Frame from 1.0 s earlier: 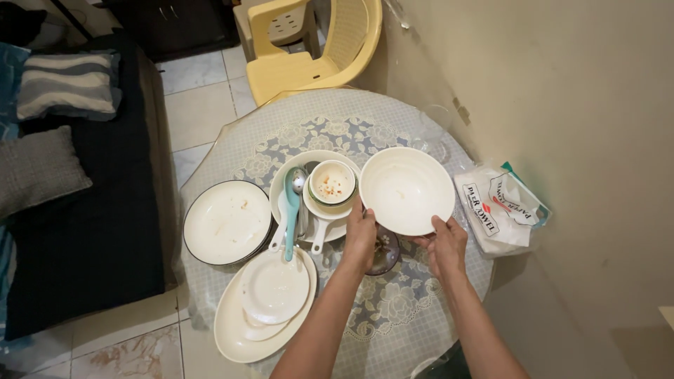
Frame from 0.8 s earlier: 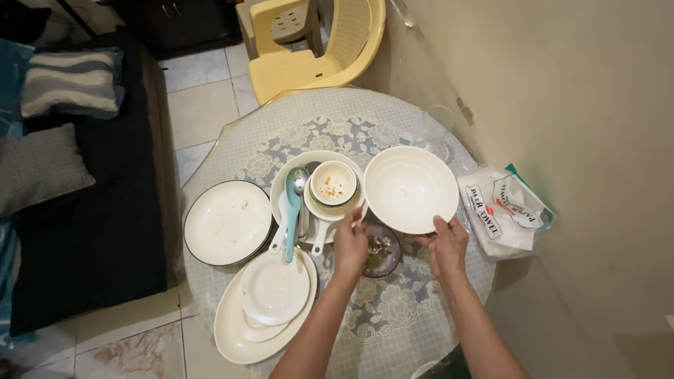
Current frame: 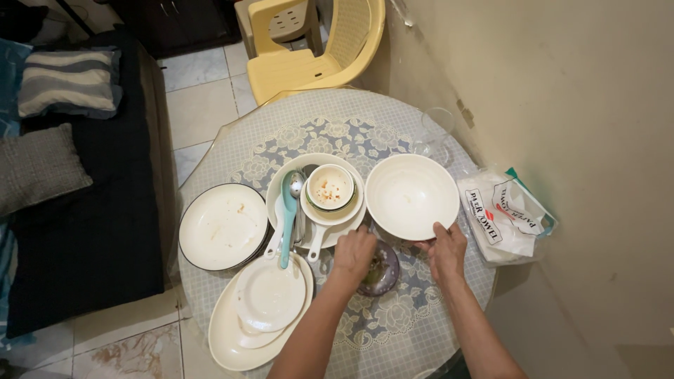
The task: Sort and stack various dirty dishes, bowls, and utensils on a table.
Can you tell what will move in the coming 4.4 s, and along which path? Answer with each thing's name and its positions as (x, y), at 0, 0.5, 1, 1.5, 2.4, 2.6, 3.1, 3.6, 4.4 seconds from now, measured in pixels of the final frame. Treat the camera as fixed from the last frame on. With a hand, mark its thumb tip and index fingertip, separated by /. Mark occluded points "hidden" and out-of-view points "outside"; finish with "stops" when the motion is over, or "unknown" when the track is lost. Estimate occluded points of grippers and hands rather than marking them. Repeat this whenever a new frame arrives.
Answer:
large empty white bowl: (413, 197) (414, 210) stops
bunch of teal, white and metal spoons: (290, 210) (290, 210) (290, 210) (290, 210) (296, 195) (295, 195) (297, 200) stops
left hand: (366, 247)/(368, 248) (358, 261)/(360, 261) (334, 242)/(340, 216) (297, 218)/(295, 201) (300, 220)/(292, 205) (302, 220)/(293, 205) (306, 226)/(296, 216) (310, 215)/(305, 229) (313, 222)/(296, 223)
right hand: (437, 223)/(433, 216) (439, 237)/(437, 227) (437, 236)/(438, 229) (403, 236)/(418, 214) (335, 232)/(333, 225) (322, 237)/(320, 234) (321, 235)/(318, 238) (325, 232)/(321, 236) (320, 234)/(318, 240)

